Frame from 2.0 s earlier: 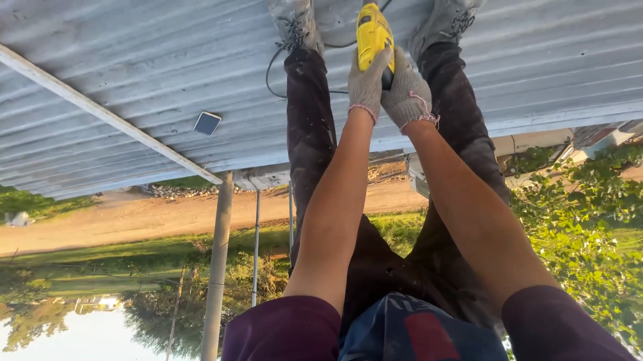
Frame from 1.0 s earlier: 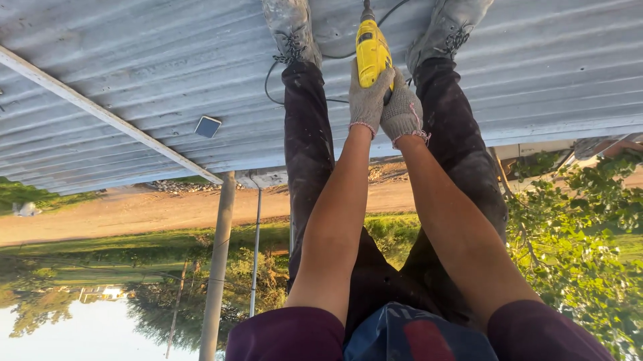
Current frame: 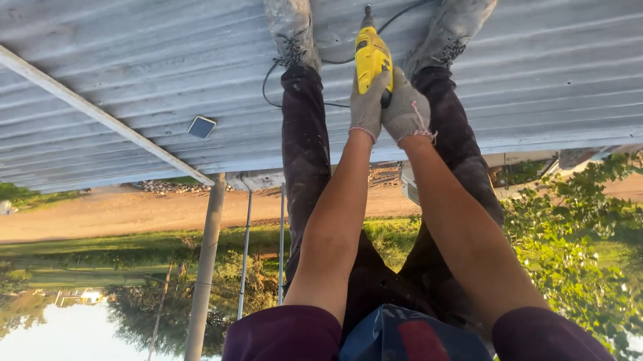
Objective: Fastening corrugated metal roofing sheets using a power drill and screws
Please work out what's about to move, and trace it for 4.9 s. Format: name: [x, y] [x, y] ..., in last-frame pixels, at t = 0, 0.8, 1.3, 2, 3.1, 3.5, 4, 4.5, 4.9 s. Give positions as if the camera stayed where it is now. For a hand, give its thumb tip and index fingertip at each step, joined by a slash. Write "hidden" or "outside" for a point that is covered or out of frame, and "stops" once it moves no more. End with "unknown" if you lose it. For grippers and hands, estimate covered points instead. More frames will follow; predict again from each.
yellow corded power drill: [372, 58] [366, 69] [345, 48] outside outside outside outside outside outside
left hand: [384, 74]/[372, 64] [385, 68]/[363, 72] [377, 51]/[343, 42] outside outside outside outside outside outside
right hand: [379, 94]/[385, 75] [373, 102]/[386, 81] [351, 109]/[369, 63] [370, 1]/outside outside outside outside outside outside

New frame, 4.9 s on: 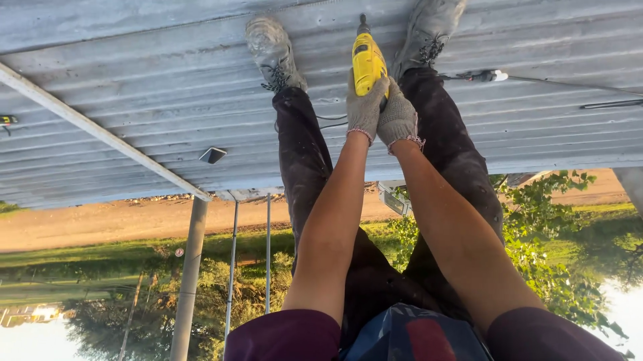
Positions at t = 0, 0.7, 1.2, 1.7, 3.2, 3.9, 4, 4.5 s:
yellow corded power drill: [369, 63] [358, 93] [310, 72] outside outside outside outside outside
left hand: [396, 68]/[359, 64] [383, 98]/[350, 86] [351, 92]/[302, 58] outside outside outside outside unknown
right hand: [377, 98]/[387, 80] [354, 133]/[372, 109] [321, 147]/[338, 101] outside outside outside outside outside

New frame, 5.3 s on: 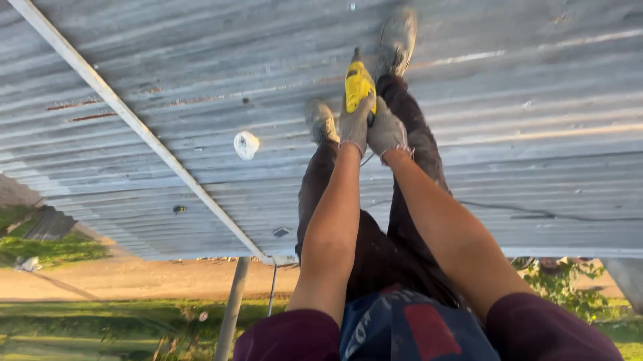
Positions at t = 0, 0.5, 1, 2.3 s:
yellow corded power drill: [359, 86] [351, 45] [354, 38] [352, 38]
left hand: [374, 87]/[347, 89] [360, 57]/[353, 53] [365, 47]/[355, 42] [364, 43]/[341, 40]
right hand: [364, 121]/[374, 98] [359, 80]/[365, 66] [361, 67]/[371, 58] [372, 58]/[367, 66]

